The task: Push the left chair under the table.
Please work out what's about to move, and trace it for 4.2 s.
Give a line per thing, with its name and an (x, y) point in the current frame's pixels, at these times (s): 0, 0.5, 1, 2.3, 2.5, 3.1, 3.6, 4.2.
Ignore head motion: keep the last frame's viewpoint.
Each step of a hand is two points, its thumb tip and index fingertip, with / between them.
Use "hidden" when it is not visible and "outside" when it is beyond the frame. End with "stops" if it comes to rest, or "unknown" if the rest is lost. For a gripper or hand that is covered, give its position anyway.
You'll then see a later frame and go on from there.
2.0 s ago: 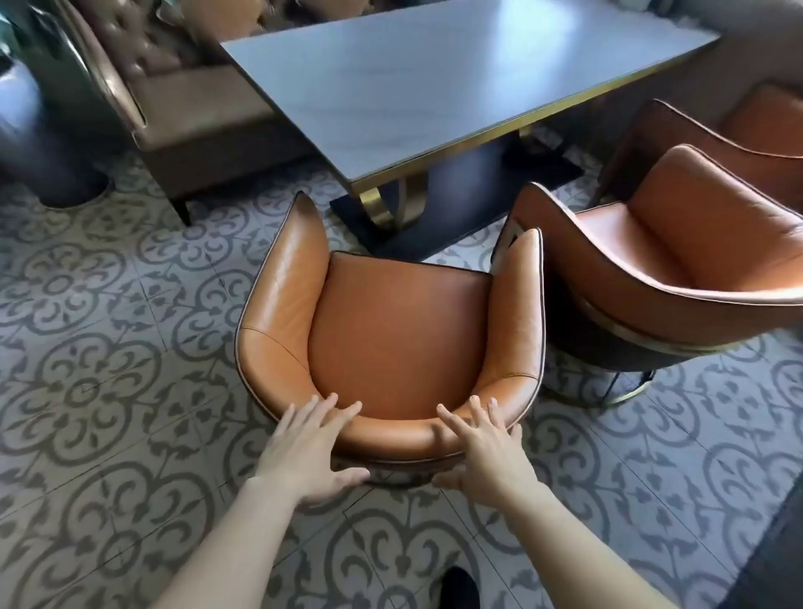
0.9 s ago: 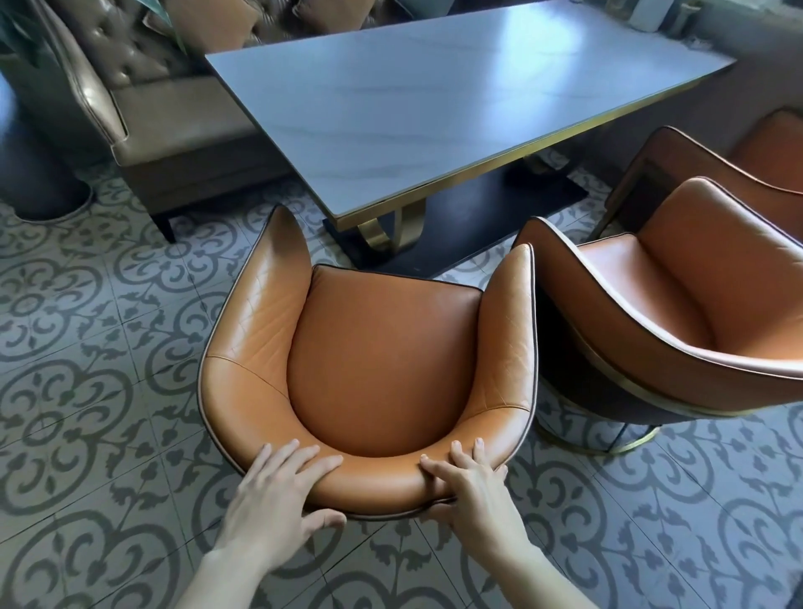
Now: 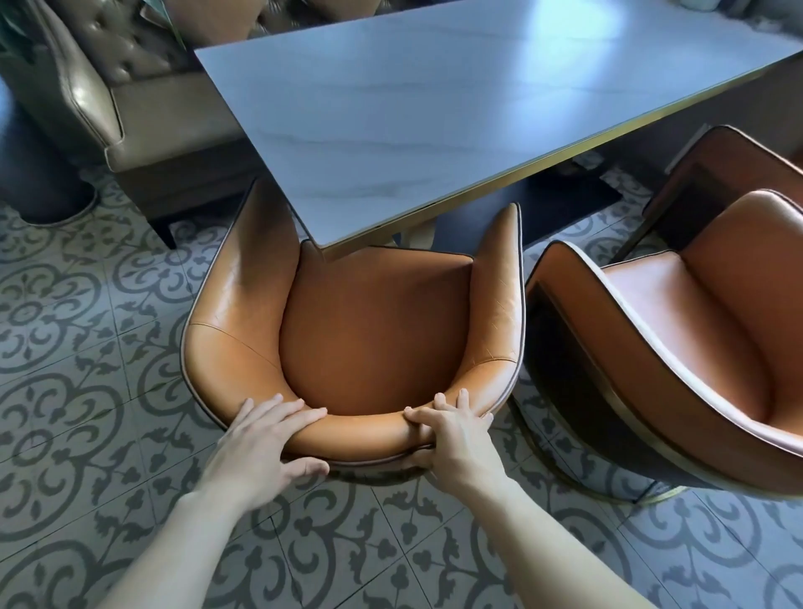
orange leather tub chair: (370, 333) (366, 328) (391, 331) stops
orange leather tub chair: (688, 345) (688, 345) (688, 345) (688, 345) (688, 345) (688, 345) (688, 345) (739, 357)
left hand: (327, 460)/(325, 402) (329, 448)/(323, 392) (408, 479)/(380, 402) outside outside outside outside outside
right hand: (410, 454)/(406, 407) (397, 449)/(406, 394) (481, 482)/(530, 387) outside outside outside outside outside

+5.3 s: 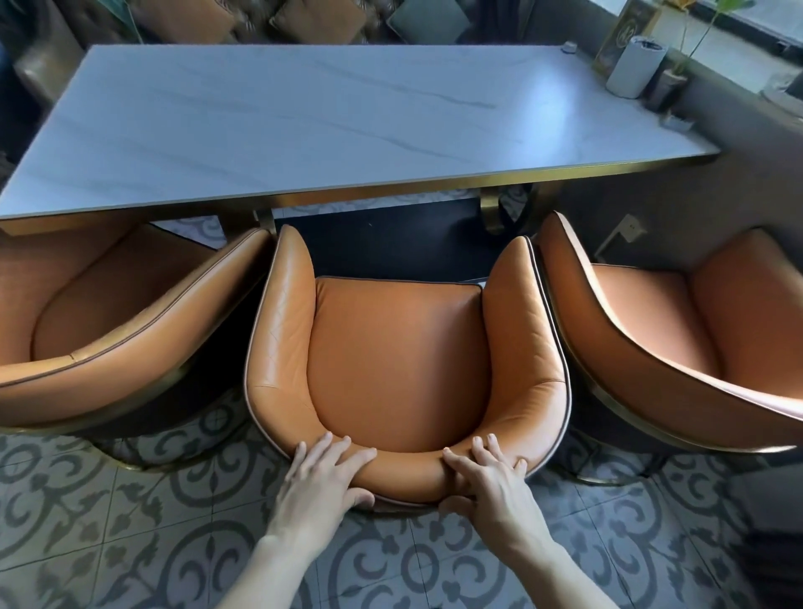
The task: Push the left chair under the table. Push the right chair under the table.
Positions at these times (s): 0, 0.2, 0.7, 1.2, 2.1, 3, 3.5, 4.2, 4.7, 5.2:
orange leather tub chair: (401, 370) (407, 348) (415, 299) (413, 301) (403, 298) stops
left hand: (374, 486)/(375, 440) (389, 438)/(388, 398) (420, 339)/(416, 312) (419, 342)/(414, 316) (650, 352)/(600, 287) outside outside outside outside outside
right hand: (442, 495)/(443, 443) (450, 445)/(450, 399) (466, 347)/(466, 315) (465, 350)/(464, 317) (705, 353)/(698, 303) outside outside outside outside outside

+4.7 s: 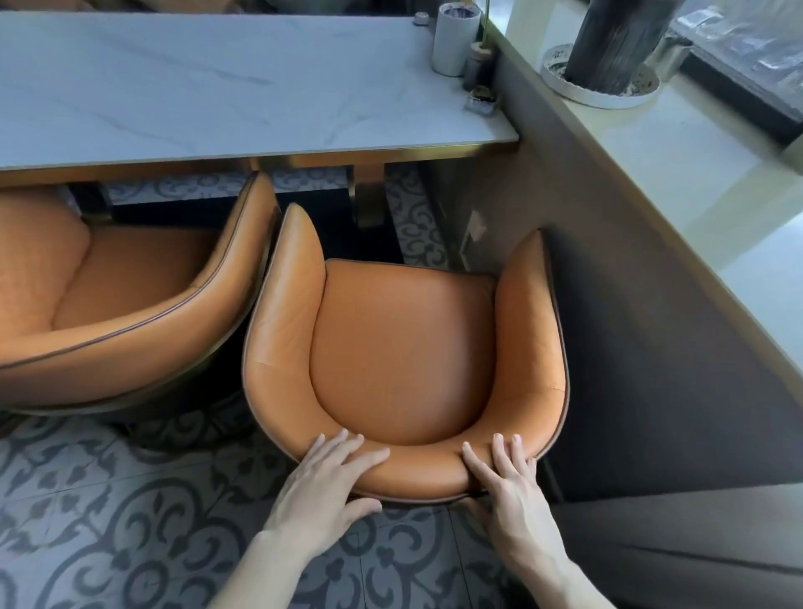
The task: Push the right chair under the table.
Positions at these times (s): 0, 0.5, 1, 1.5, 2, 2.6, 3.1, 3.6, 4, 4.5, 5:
orange leather tub chair: (404, 355) (404, 350) (397, 304) (396, 276) (397, 276) (395, 275) (398, 278) (407, 288) (407, 287) (413, 292) (413, 290)
left hand: (383, 495)/(389, 441) (387, 480)/(391, 431) (394, 389)/(395, 351) (400, 333)/(401, 301) (401, 333)/(401, 300) (394, 331)/(385, 296) (402, 335)/(390, 306) (428, 350)/(411, 316) (433, 352)/(414, 318) (456, 358)/(433, 324) (457, 351)/(440, 318)
right hand: (463, 491)/(464, 437) (467, 477)/(466, 427) (462, 388)/(461, 349) (458, 332)/(457, 299) (460, 331)/(456, 298) (453, 336)/(455, 294) (470, 334)/(459, 301) (488, 343)/(479, 304) (493, 341)/(480, 306) (513, 347)/(494, 313) (515, 344)/(494, 308)

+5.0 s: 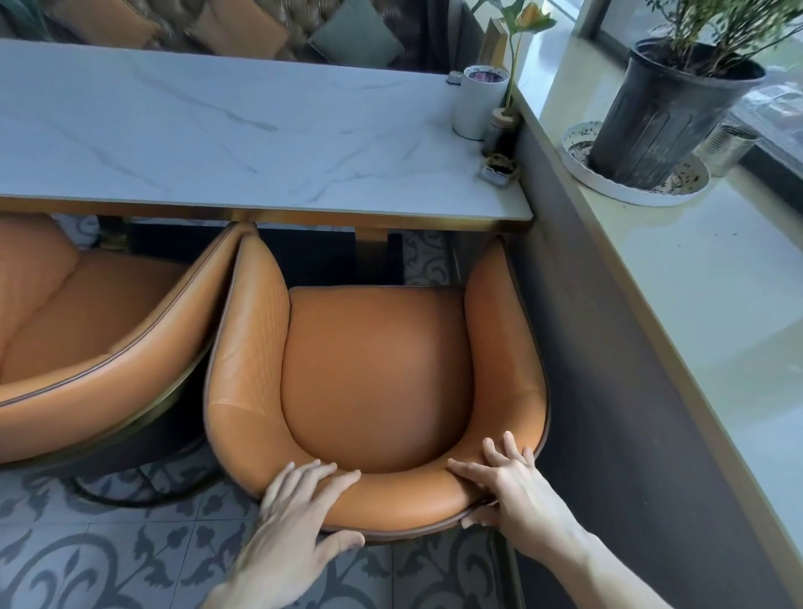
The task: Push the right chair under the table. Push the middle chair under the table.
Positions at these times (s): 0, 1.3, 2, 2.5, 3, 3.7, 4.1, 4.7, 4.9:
orange leather tub chair: (376, 383) (378, 335) (373, 344) (379, 334) stops
left hand: (363, 529)/(360, 464) (354, 420)/(356, 378) (358, 441)/(357, 398) (356, 414)/(353, 372) (316, 409)/(292, 352) outside outside outside outside
right hand: (462, 514)/(446, 451) (442, 419)/(433, 374) (414, 451)/(427, 390) (412, 426)/(427, 372) (385, 407)/(414, 363) (16, 454)/(182, 342) outside outside outside

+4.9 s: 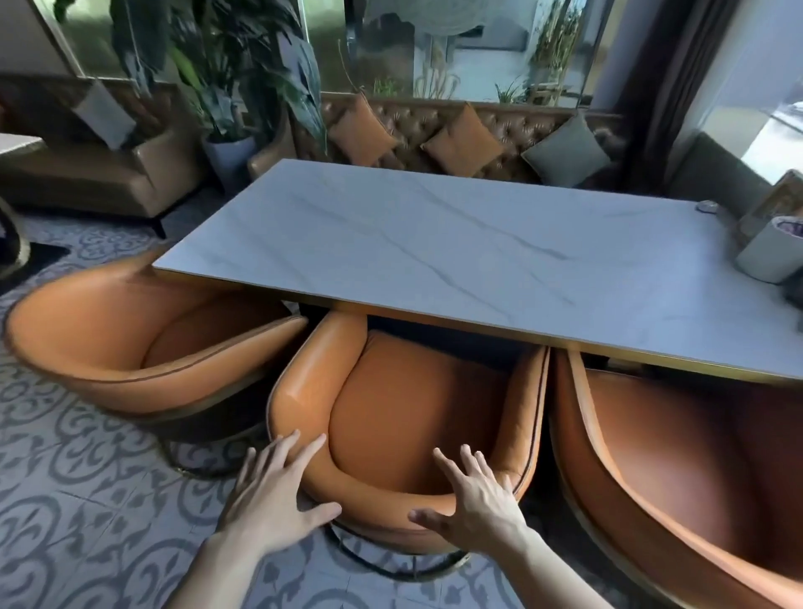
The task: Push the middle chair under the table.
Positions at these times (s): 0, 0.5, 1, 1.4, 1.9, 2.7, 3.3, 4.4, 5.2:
left hand: (341, 501)/(322, 429) (322, 484)/(338, 426) (312, 495)/(334, 452) (317, 490)/(333, 450) (322, 490)/(333, 456) (353, 518)/(362, 481) (365, 479)/(370, 450) (376, 496)/(379, 462) (371, 505)/(369, 467)
right hand: (410, 513)/(437, 447) (383, 531)/(413, 470) (368, 528)/(399, 478) (373, 524)/(400, 477) (379, 523)/(402, 478) (419, 544)/(434, 497) (425, 501)/(439, 461) (434, 515)/(446, 470) (438, 535)/(453, 485)

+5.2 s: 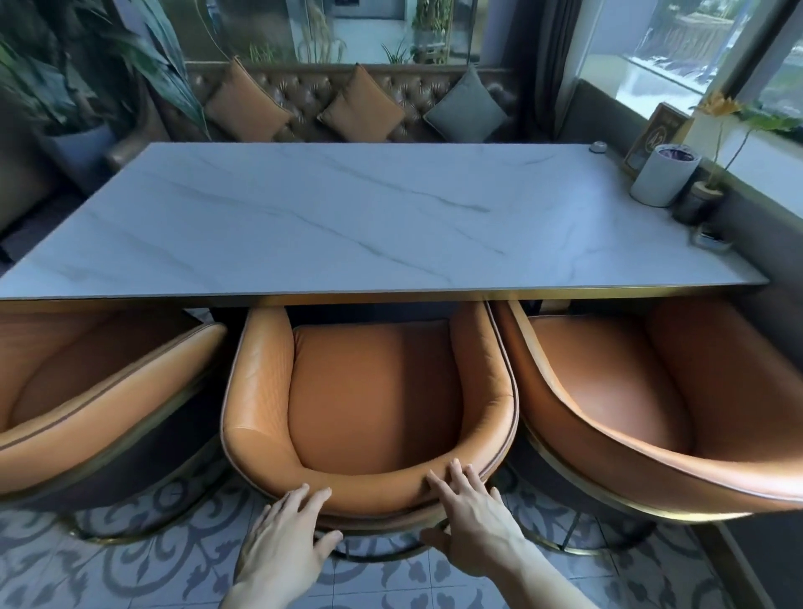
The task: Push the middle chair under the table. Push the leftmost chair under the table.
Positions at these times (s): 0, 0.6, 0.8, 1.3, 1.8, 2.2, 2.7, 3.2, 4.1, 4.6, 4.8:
orange leather tub chair: (88, 396) (88, 396) (88, 396) (88, 396) (88, 396) (88, 396) (88, 396) (88, 396) (99, 392) (103, 416) (110, 421)
left hand: (342, 521)/(329, 477) (275, 510)/(258, 448) (221, 508)/(209, 429) outside outside outside outside outside outside outside outside
right hand: (424, 528)/(428, 468) (374, 527)/(412, 452) (323, 543)/(385, 451) (45, 530)/(183, 420) outside outside outside outside outside outside outside

